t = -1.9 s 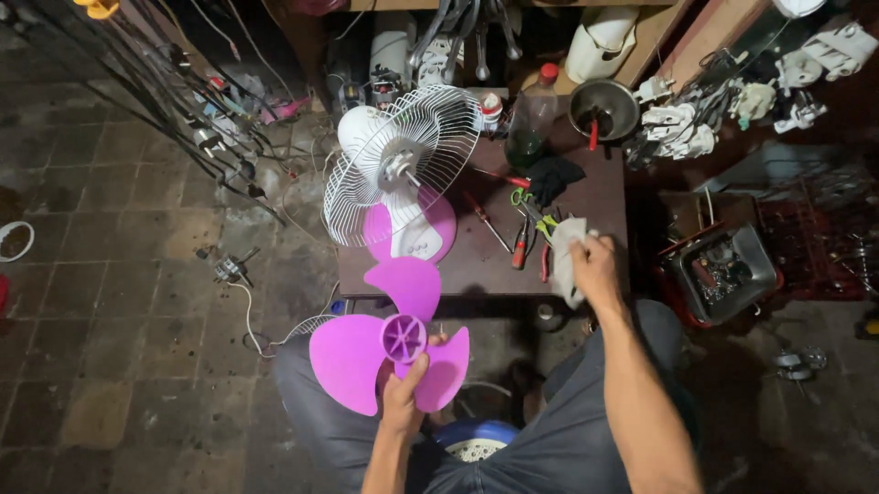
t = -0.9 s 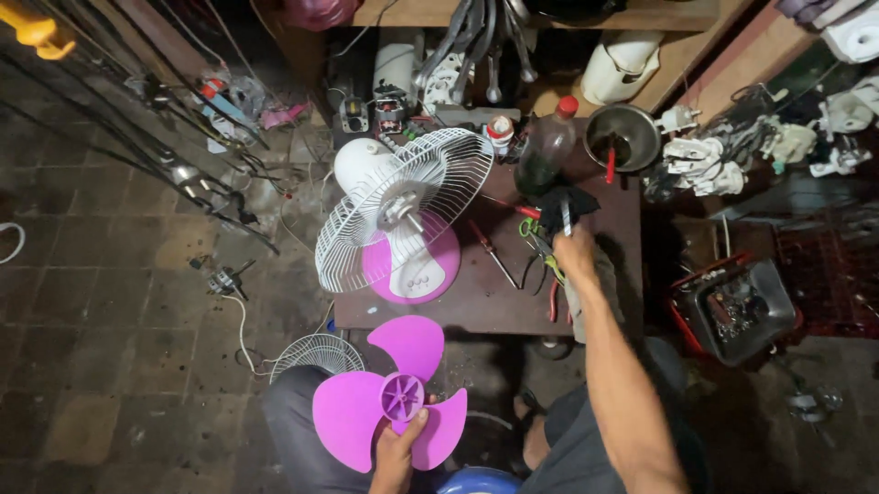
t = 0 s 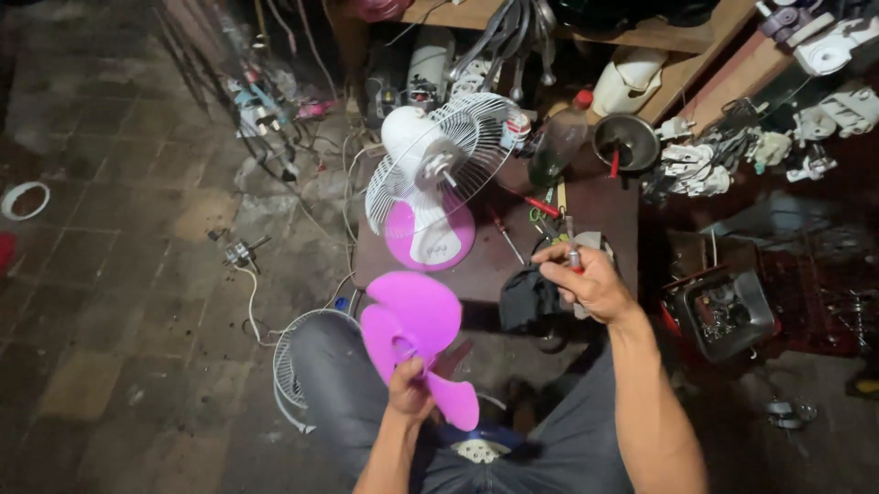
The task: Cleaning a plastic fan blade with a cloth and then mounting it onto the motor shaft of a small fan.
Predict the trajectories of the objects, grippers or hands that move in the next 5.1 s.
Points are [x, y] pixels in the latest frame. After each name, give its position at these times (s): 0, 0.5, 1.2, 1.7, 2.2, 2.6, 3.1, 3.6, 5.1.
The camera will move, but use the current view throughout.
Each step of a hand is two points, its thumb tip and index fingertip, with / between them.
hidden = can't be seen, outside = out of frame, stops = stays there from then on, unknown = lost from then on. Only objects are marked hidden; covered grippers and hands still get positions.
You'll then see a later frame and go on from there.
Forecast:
pink plastic fan blade: [411, 346] [421, 325] [449, 332] [422, 320] [420, 329] [425, 319] [436, 316] [430, 320] [440, 305]
black cloth: [529, 299] [500, 357] [522, 331] [491, 345] [498, 315] [505, 317] [513, 334] [503, 340] [491, 310]
small red-handled screwdriver: [573, 252] [540, 300] [536, 280] [531, 308] [533, 297] [537, 291] [528, 314] [528, 319] [527, 309]
left hand: [422, 363]/[433, 332] [415, 339]/[436, 338] [438, 340]/[470, 332] [418, 327]/[442, 321] [417, 331]/[448, 321] [421, 321]/[454, 314] [428, 312]/[461, 314] [433, 325]/[457, 328] [473, 327]/[466, 300]
right hand: [548, 272]/[541, 263] [518, 350]/[508, 304] [511, 299]/[512, 293] [500, 338]/[503, 316] [521, 299]/[520, 288] [513, 305]/[523, 295] [500, 330]/[503, 335] [521, 287]/[511, 315] [510, 318]/[501, 304]

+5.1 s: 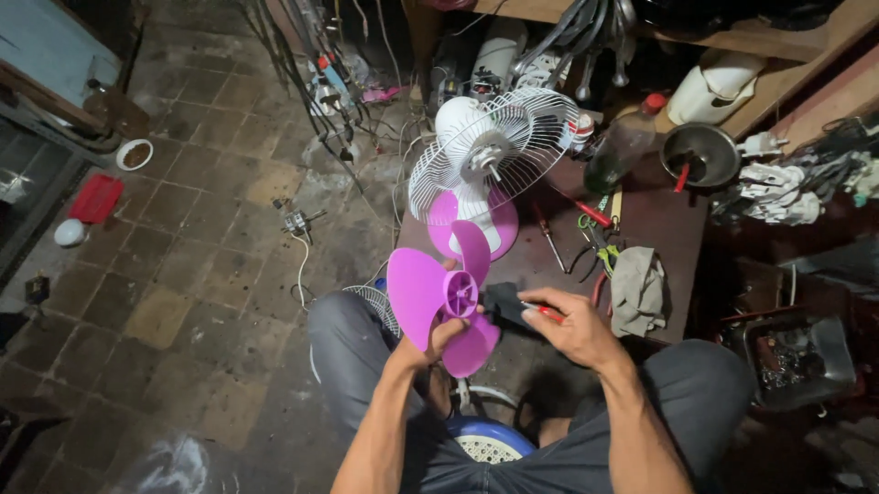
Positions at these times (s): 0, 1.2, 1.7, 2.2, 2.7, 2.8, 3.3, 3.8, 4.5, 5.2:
pink plastic fan blade: [453, 294] [483, 297] [483, 305] [479, 308] [479, 305] [471, 300] [478, 299] [476, 305] [480, 308] [479, 326]
black cloth: [504, 306] [516, 311] [512, 313] [507, 315] [512, 312] [522, 317] [506, 306] [503, 308] [508, 304] [506, 320]
small red-handled screwdriver: [544, 310] [538, 311] [528, 313] [520, 318] [531, 314] [549, 316] [522, 312] [523, 311] [535, 311] [526, 320]
left hand: [483, 321]/[481, 293] [501, 318]/[497, 308] [502, 324]/[499, 305] [501, 322]/[495, 301] [506, 327]/[496, 300] [506, 326]/[494, 299] [504, 326]/[496, 297] [505, 326]/[494, 304] [497, 329]/[496, 303] [488, 342]/[488, 306]
right hand: [527, 317]/[519, 302] [533, 322]/[523, 313] [522, 324]/[515, 318] [519, 325]/[514, 320] [529, 322]/[520, 317] [546, 327]/[536, 316] [516, 321]/[509, 314] [512, 315]/[510, 309] [527, 319]/[522, 310] [521, 324]/[510, 315]

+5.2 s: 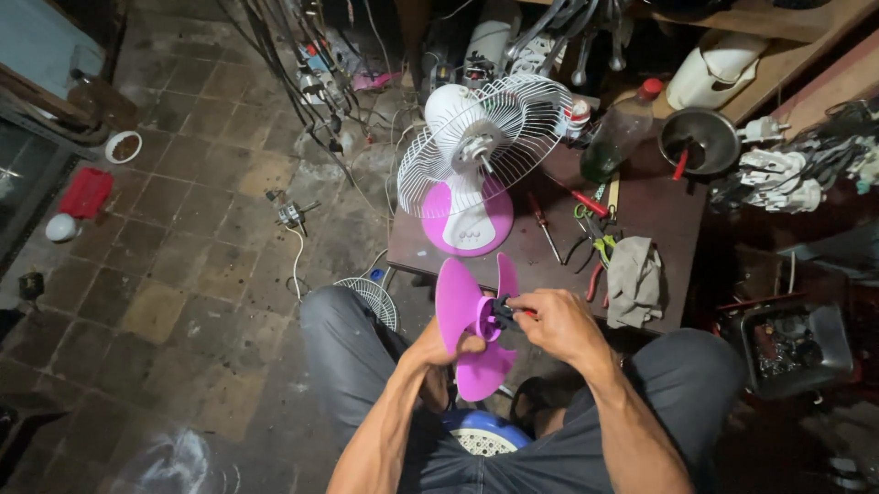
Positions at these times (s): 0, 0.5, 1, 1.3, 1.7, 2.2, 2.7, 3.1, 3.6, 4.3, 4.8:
pink plastic fan blade: [477, 318] [474, 309] [470, 306] [473, 302] [486, 278] [479, 262] [490, 262] [495, 259] [495, 257] [497, 258] [503, 267]
black cloth: [504, 313] [503, 307] [499, 306] [501, 302] [512, 281] [532, 280] [516, 266] [523, 262] [523, 255] stops
small red-handled screwdriver: [525, 313] [521, 306] [510, 303] [518, 299] [532, 280] [548, 272] [534, 267] [545, 264] [541, 256] [554, 249] [542, 255]
left hand: [485, 335]/[486, 298] [481, 333]/[483, 290] [484, 341]/[483, 288] [480, 327]/[481, 281] [492, 304]/[497, 268] [490, 279]/[477, 256] [498, 290]/[496, 282] [502, 290]/[501, 294] [500, 289]/[499, 283] [497, 285]/[499, 273] [504, 289]/[506, 290]
right hand: [519, 317]/[508, 308] [514, 313]/[505, 305] [509, 316]/[503, 306] [508, 311]/[501, 303] [518, 287]/[514, 278] [537, 278]/[533, 262] [525, 270]/[519, 258] [532, 267]/[528, 257] [532, 260]/[525, 251] [546, 258]/[538, 251] [535, 254]/[528, 252]

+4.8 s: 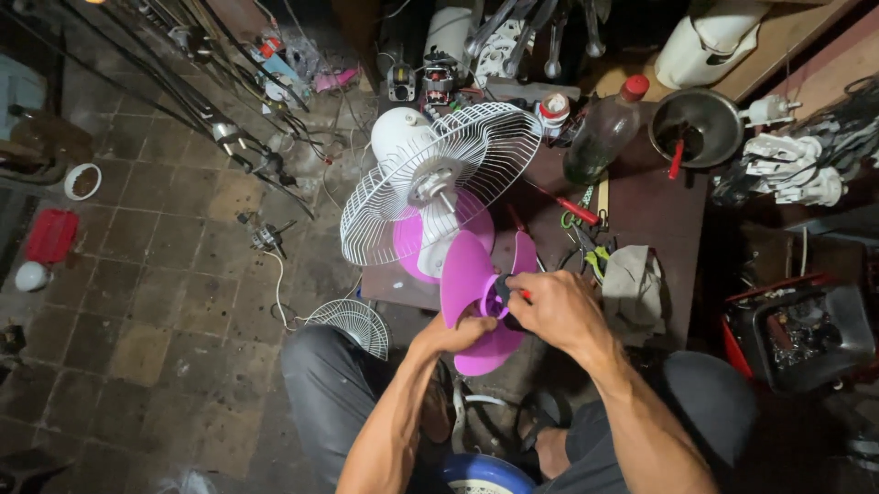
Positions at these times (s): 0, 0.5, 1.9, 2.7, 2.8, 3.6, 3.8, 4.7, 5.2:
pink plastic fan blade: [486, 296] [484, 295] [482, 307] [471, 307] [475, 309] [470, 317] [470, 313] [459, 315] [471, 331]
black cloth: [505, 294] [504, 296] [511, 303] [507, 309] [504, 307] [501, 309] [497, 301] [510, 280] [476, 274]
small red-handled screwdriver: [523, 294] [525, 294] [530, 297] [530, 307] [529, 307] [515, 318] [500, 320] [533, 292] [503, 308]
left hand: [489, 322]/[491, 322] [492, 322]/[488, 325] [487, 342]/[491, 332] [472, 334]/[477, 329] [472, 341]/[476, 338] [464, 349]/[456, 347] [463, 345]/[465, 339] [453, 352]/[456, 342] [470, 366]/[482, 347]
right hand: [515, 295]/[508, 290] [514, 302]/[509, 298] [521, 310]/[516, 299] [520, 312]/[514, 305] [518, 313]/[514, 306] [511, 323]/[505, 320] [498, 320]/[500, 321] [524, 297]/[522, 292] [480, 310]/[490, 296]

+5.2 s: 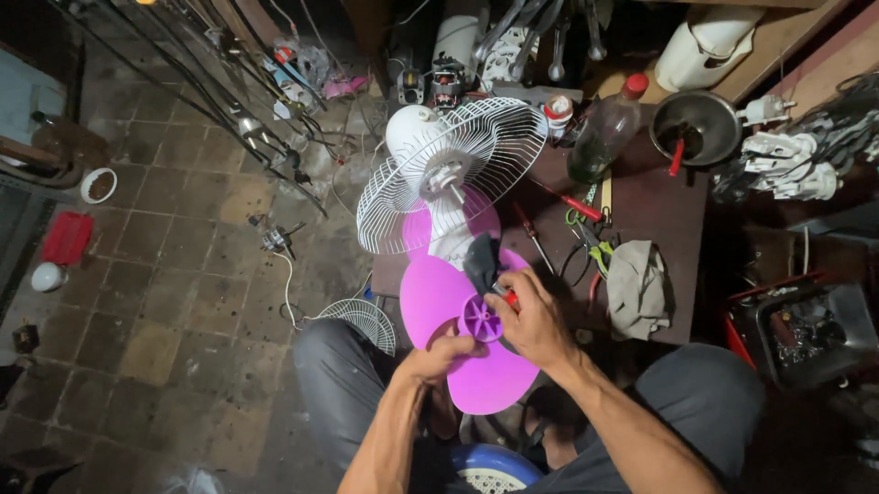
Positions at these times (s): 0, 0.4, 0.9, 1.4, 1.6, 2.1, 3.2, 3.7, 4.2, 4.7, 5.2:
pink plastic fan blade: [477, 318] [447, 318] [446, 345] [430, 326] [427, 331] [436, 328] [449, 308] [459, 290] [470, 304] stops
black cloth: [482, 262] [537, 286] [534, 353] [481, 316] [482, 317] [492, 341] [591, 299] [491, 306] [492, 322] [495, 320] [500, 324]
small red-handled screwdriver: [508, 295] [556, 266] [533, 284] [511, 301] [521, 320] hidden hidden [520, 297] [509, 316] stops
left hand: [476, 352]/[487, 334] [471, 349]/[469, 332] [425, 328]/[434, 331] [395, 304]/[422, 298] [393, 312]/[420, 299] [408, 305]/[423, 321] [466, 353]/[446, 285] [480, 317]/[458, 264] [488, 326]/[469, 283] [497, 339]/[471, 289] [498, 341]/[479, 291]
right hand: [486, 297]/[495, 284] [535, 268]/[549, 261] [515, 314]/[512, 292] [520, 300]/[531, 326] [521, 308]/[537, 334] [521, 323]/[548, 345] [586, 274]/[573, 268] [510, 298]/[509, 296] [497, 316]/[515, 324] [497, 316]/[512, 319] [506, 316]/[525, 325]

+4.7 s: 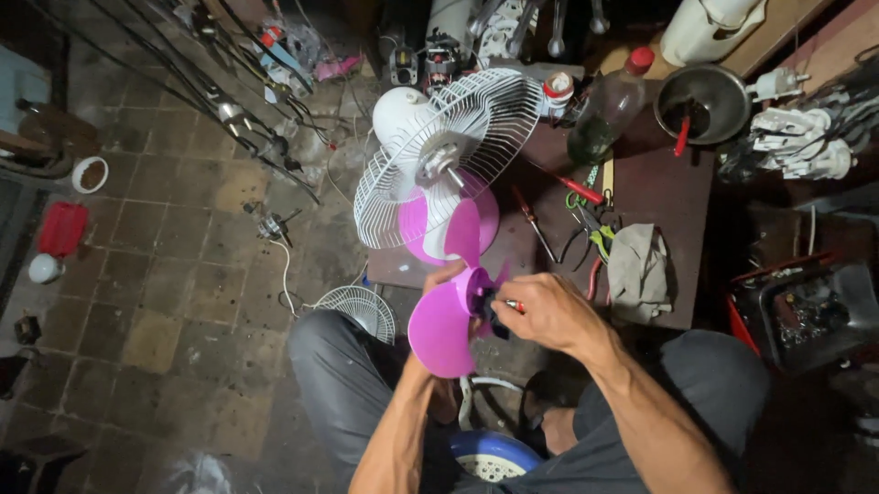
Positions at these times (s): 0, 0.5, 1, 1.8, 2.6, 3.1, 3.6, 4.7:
pink plastic fan blade: [467, 294] [472, 294] [474, 288] [469, 297] [482, 304] [467, 298] [473, 302] [465, 303]
black cloth: [493, 312] [498, 315] [502, 311] [523, 327] [503, 311] [495, 311] [502, 276] [488, 300]
small red-handled screwdriver: [512, 305] [512, 306] [523, 290] [554, 309] [520, 306] [517, 296] [505, 300] hidden
left hand: [495, 332]/[468, 280] [496, 333]/[475, 282] [496, 321]/[474, 276] [492, 323]/[463, 273] [509, 334]/[485, 286] [493, 331]/[472, 287] [487, 349]/[477, 310] [493, 324]/[475, 296]
right hand: [495, 308]/[510, 310] [504, 307]/[524, 315] [510, 300]/[508, 308] [541, 321]/[541, 319] [517, 318]/[528, 320] [503, 304]/[501, 306] [500, 297]/[506, 300] [492, 303]/[510, 310]

